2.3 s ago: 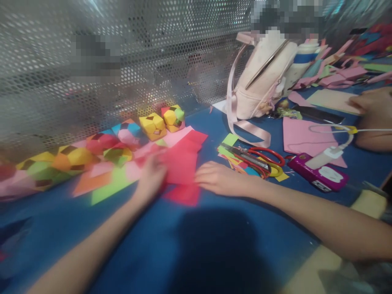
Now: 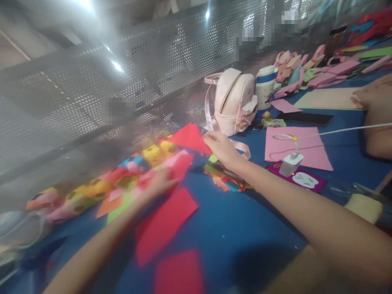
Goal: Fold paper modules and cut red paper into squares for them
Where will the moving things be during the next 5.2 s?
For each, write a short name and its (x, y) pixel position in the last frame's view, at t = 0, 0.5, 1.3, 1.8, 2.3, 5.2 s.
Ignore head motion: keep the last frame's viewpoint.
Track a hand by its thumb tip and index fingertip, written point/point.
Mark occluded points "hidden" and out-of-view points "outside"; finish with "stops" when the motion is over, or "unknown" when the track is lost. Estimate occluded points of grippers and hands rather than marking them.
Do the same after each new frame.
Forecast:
red paper offcuts: (191, 139) (185, 148) (176, 192) (178, 196) (174, 200) (109, 210)
right hand: (204, 140)/(205, 145) (204, 143)/(205, 149) (187, 183)/(191, 189) (184, 184)/(192, 190) (180, 185)/(186, 189) (180, 191)/(185, 200)

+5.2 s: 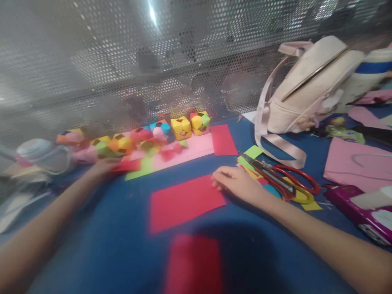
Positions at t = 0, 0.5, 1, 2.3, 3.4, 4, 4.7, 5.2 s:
small red paper square: (194, 265) (194, 265) (194, 265) (195, 280) (193, 269) (198, 227) (209, 196) (204, 197)
large red paper rectangle: (185, 203) (185, 203) (185, 203) (159, 191) (131, 182) stops
red paper offcuts: (127, 165) (133, 164) (135, 160) (131, 166) hidden hidden hidden hidden
left hand: (124, 160)/(125, 161) (127, 159)/(126, 157) (138, 157)/(135, 153) (152, 194)/(152, 199) (187, 230)/(196, 229) (183, 197)/(185, 194) (189, 177)/(188, 177) (192, 182)/(191, 177)
right hand: (212, 174)/(215, 184) (213, 188)/(212, 194) (218, 203)/(213, 192) (204, 258)/(199, 233) (213, 223)/(212, 226) (210, 208)/(211, 216) (218, 176)/(224, 187) (214, 176)/(221, 189)

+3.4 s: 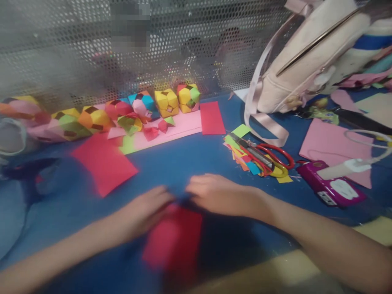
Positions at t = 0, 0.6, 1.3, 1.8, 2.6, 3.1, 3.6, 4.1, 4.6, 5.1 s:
small red paper square: (174, 241) (179, 204) (192, 175) (187, 175) (102, 162) (102, 169) (101, 162) stops
left hand: (169, 207)/(179, 206) (165, 177)/(168, 173) (173, 157)/(172, 156) (176, 162)/(175, 157) (90, 163)/(90, 153) (99, 169)/(106, 158) unknown
right hand: (195, 200)/(194, 202) (193, 186)/(194, 193) (203, 156)/(208, 166) (199, 156)/(205, 167) (206, 152)/(204, 157) (199, 162)/(200, 167) (209, 136)/(209, 131) (210, 135)/(208, 136) (203, 131)/(204, 129) (210, 109)/(213, 106)

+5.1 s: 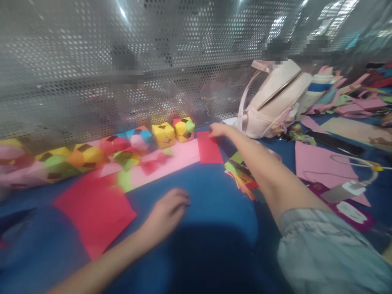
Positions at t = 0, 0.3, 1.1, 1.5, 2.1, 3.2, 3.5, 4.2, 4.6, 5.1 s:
long red paper strip: (209, 148) (203, 147) (198, 206) (207, 212) (217, 210) (210, 219) (204, 213) (224, 221) (231, 228) (225, 232)
left hand: (181, 204)/(190, 208) (180, 202)/(189, 207) (181, 197)/(176, 183) (181, 207)/(185, 187) (179, 200)/(180, 192) (173, 210)/(180, 195) (173, 211)/(176, 198) (189, 200)/(184, 202) (186, 216)/(187, 225) (190, 215)/(193, 215)
right hand: (206, 137)/(208, 134) (206, 132)/(207, 131) (221, 180)/(222, 175) (224, 181)/(222, 177) (231, 186)/(229, 178) (231, 192)/(228, 192) (235, 200)/(220, 174) (213, 196)/(207, 179) (219, 202)/(207, 196) (213, 213)/(210, 216)

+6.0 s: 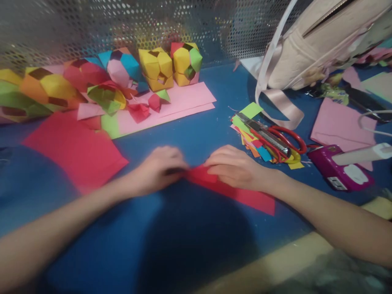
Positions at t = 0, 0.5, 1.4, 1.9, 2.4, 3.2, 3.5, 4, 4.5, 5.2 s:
long red paper strip: (230, 189) (231, 190) (231, 189) (231, 189) (232, 190) (220, 179) (218, 179) (218, 177) (222, 173) (233, 173)
left hand: (184, 170)/(190, 172) (183, 172)/(187, 175) (182, 173)/(185, 176) (181, 172)/(183, 177) (182, 173)/(183, 177) (180, 172)/(183, 175) (181, 173)/(184, 176) (192, 171)/(181, 174) (186, 171)/(191, 171) (215, 213)/(209, 192)
right hand: (215, 170)/(209, 177) (220, 178)/(212, 180) (219, 181)/(214, 186) (218, 179)/(215, 181) (218, 181)/(219, 185) (217, 181)/(221, 185) (218, 181)/(221, 184) (221, 182)/(220, 186) (221, 185)/(215, 185) (223, 182)/(209, 165)

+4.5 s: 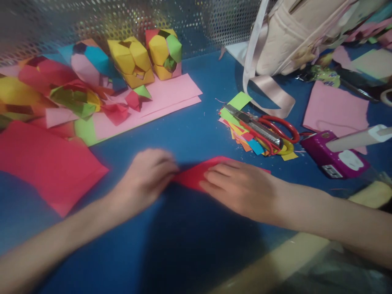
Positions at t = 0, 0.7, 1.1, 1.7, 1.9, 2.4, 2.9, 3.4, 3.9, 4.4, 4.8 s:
long red paper strip: (211, 174) (223, 173) (212, 180) (213, 177) (212, 180) (221, 196) (215, 186) (180, 131) (186, 129) (190, 198) (185, 183)
left hand: (172, 176)/(178, 175) (205, 220)/(199, 196) (203, 217)/(196, 196) (195, 213)/(186, 191) (188, 200)/(176, 191) (187, 178)/(195, 169) (187, 174)/(189, 160) (157, 142)/(151, 142) (175, 150)/(173, 150) (160, 179)/(173, 176) (166, 187)/(175, 182)
right hand: (211, 187)/(205, 186) (213, 183)/(197, 167) (217, 174)/(204, 159) (225, 173)/(212, 159) (223, 166)/(212, 158) (211, 161)/(199, 164) (208, 159)/(190, 150) (225, 114)/(224, 100) (196, 149)/(194, 139) (203, 177)/(204, 181) (200, 172)/(200, 177)

